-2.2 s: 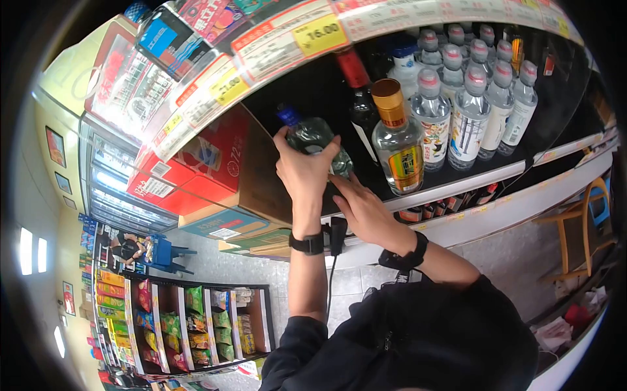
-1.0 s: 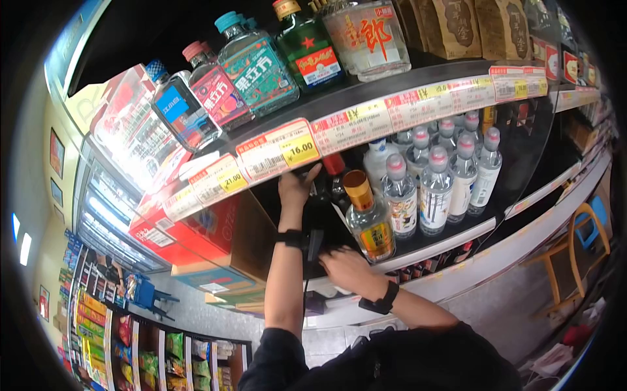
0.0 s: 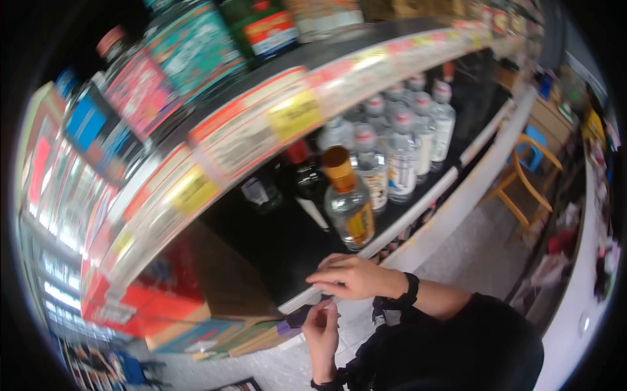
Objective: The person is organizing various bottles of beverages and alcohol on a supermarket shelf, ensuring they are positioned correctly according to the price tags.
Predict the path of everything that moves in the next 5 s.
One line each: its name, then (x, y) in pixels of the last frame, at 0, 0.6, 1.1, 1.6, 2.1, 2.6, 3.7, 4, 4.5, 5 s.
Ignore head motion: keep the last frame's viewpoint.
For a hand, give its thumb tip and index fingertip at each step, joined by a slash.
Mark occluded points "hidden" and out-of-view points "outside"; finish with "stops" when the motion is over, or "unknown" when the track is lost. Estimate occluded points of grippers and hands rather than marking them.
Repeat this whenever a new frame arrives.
dark flat bottle with red-orange label: hidden (476, 59) (476, 59) (476, 59) hidden hidden (594, 215) (553, 280) (291, 357) (271, 265)
left hand: (334, 304)/(332, 300) (443, 236)/(439, 238) (509, 202)/(503, 202) (506, 145)/(499, 140) (478, 119)/(466, 117) (480, 112)/(463, 116) (538, 273)/(497, 255) (475, 323)/(430, 304) (317, 347)/(285, 314) (263, 306)/(271, 270)
right hand: (321, 285)/(311, 278) (477, 233)/(474, 225) (525, 195)/(523, 191) (493, 88)/(491, 76) (457, 61)/(448, 58) (479, 63)/(472, 60) (593, 197)/(579, 187) (560, 254)/(545, 239) (323, 325)/(317, 316) (255, 235)/(268, 228)

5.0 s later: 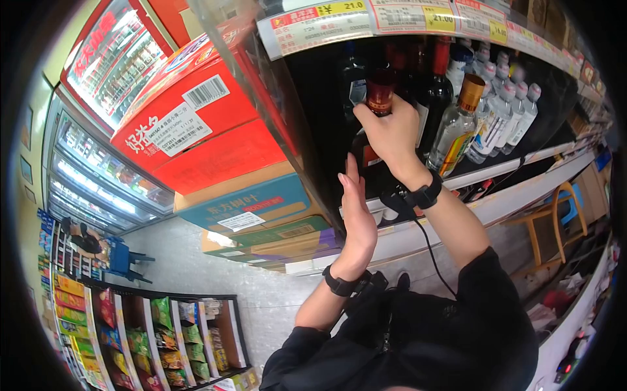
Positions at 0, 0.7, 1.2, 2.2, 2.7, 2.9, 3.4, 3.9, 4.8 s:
dark flat bottle with red-orange label: (372, 132) (366, 100) (355, 93) (364, 67) stops
black wine bottle with black neck: (528, 61) (528, 61) (528, 61) (528, 61) (528, 61) (528, 61) (528, 61) (528, 61) (543, 92)
left hand: (339, 176)/(347, 154) (324, 146)/(334, 142) (324, 113)/(333, 109) (329, 143)/(348, 135) (431, 190)/(432, 201) (472, 198)/(469, 208) (535, 224)/(531, 229) (544, 189)/(541, 195) (538, 144)/(533, 149)
right hand: (360, 106)/(371, 107) (351, 123)/(386, 87) (349, 122)/(381, 103) (364, 147)/(359, 129) (439, 208)/(432, 201) (481, 211)/(475, 204) (551, 246)/(543, 244) (564, 198)/(560, 195) (523, 88)/(515, 75)

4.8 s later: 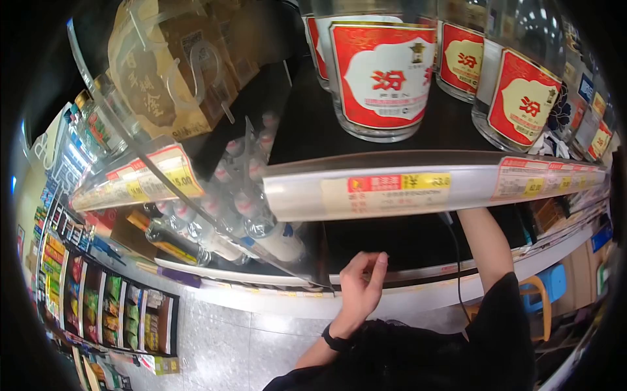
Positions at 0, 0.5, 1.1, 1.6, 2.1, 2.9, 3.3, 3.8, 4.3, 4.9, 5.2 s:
black wine bottle with black neck: (434, 178) (440, 200) (446, 200) (507, 261) (450, 336) (191, 324) (175, 298) (168, 257) (179, 217) (193, 192) (179, 181)
left hand: (382, 254)/(383, 256) (406, 243)/(404, 246) (412, 206)/(405, 196) (433, 238)/(418, 223) (359, 320)/(359, 303) (197, 315)/(179, 297) (188, 288)/(158, 264) (181, 260)/(162, 233) (186, 245)/(175, 218) (190, 217)/(184, 201) (183, 218)/(181, 202)
right hand: (408, 163)/(409, 140) (427, 183)/(433, 153) (435, 144)/(433, 125) (529, 259)/(528, 239) (519, 335)/(515, 314) (178, 355)/(164, 342) (158, 320)/(147, 308) (136, 256)/(133, 245) (142, 206)/(147, 203) (154, 167)/(166, 167) (146, 159)/(160, 160)

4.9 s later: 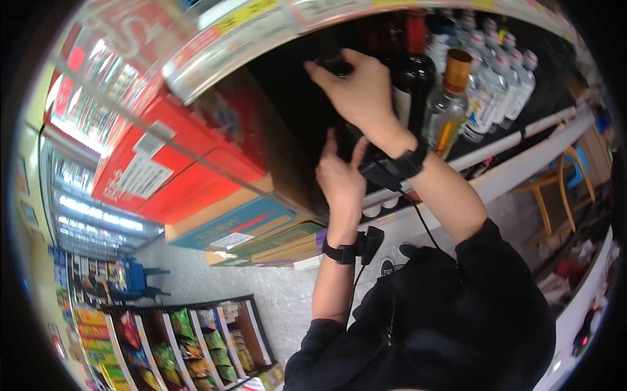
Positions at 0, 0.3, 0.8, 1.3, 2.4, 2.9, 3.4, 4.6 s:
black wine bottle with black neck: (347, 109) (329, 94) (333, 66) (343, 109) stops
clear liquor bottle with gold cap and yellow label: (526, 62) (526, 62) (526, 62) (526, 62) hidden hidden (509, 67) (592, 174)
left hand: (363, 140)/(327, 130) (346, 148)/(324, 132) (349, 161)/(338, 145) (480, 195)/(479, 203) (539, 154)/(535, 149) (548, 132)/(545, 126) (547, 114)/(544, 113) (572, 177)/(563, 155)
right hand: (311, 65)/(327, 67) (294, 54)/(315, 57) (309, 62)/(349, 12) (512, 198)/(511, 196) (527, 66)/(529, 50) (505, 51)/(502, 39) (504, 54)/(500, 46) (608, 185)/(604, 170)

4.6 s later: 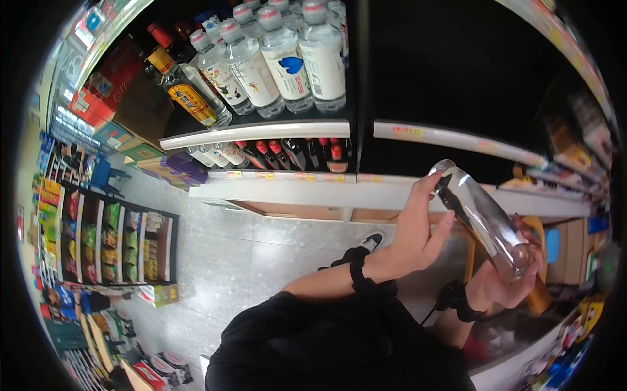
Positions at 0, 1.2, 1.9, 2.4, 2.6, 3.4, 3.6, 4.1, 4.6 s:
clear liquor bottle with gold cap and yellow label: (485, 225) (158, 183) (159, 113) (161, 107) (163, 105) (167, 90) (174, 92) (169, 96) (169, 85)
left hand: (446, 212)/(436, 170) (206, 181)/(188, 164) (209, 129)/(185, 113) (208, 123)/(187, 108) (208, 120)/(188, 105) (208, 110)/(195, 101) (206, 112)/(196, 101) (203, 115)/(192, 109) (232, 164)/(227, 164)
right hand: (532, 271)/(534, 242) (183, 190)/(182, 171) (159, 98)/(164, 97) (156, 87)/(166, 80) (158, 82)/(173, 77) (179, 101)/(189, 66) (176, 133)/(182, 94) (250, 180)/(258, 169) (301, 183)/(312, 179)

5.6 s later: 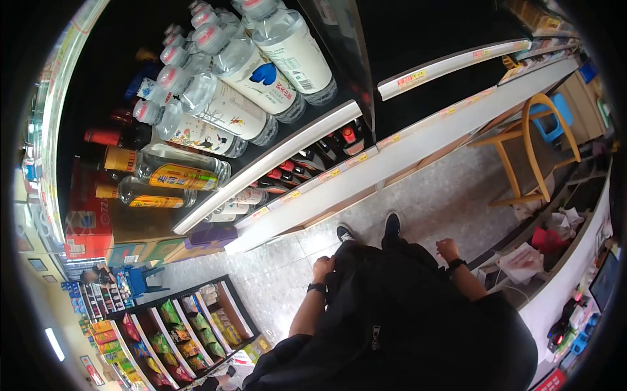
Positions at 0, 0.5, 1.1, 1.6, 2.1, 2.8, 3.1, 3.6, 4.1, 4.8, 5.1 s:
small dark bottle with red cap: (351, 140) (351, 140) (359, 155) (357, 143) (361, 151) (416, 125) (402, 125) hidden hidden hidden hidden
left hand: (335, 257)/(332, 263) (334, 270)/(335, 274) (332, 269)/(335, 273) (327, 249)/(328, 253) (328, 194)/(335, 202) (405, 142)/(393, 135) (389, 133)/(382, 132) (373, 132)/(373, 134) (361, 127)/(367, 122) (373, 129)/(377, 131) (377, 154)/(380, 158)
right hand: (438, 243)/(436, 248) (421, 202)/(423, 195) (360, 163)/(378, 135) (351, 149)/(375, 137) (350, 165)/(365, 139) (401, 141)/(400, 112) (391, 137)/(387, 118) (378, 135)/(373, 120) unknown

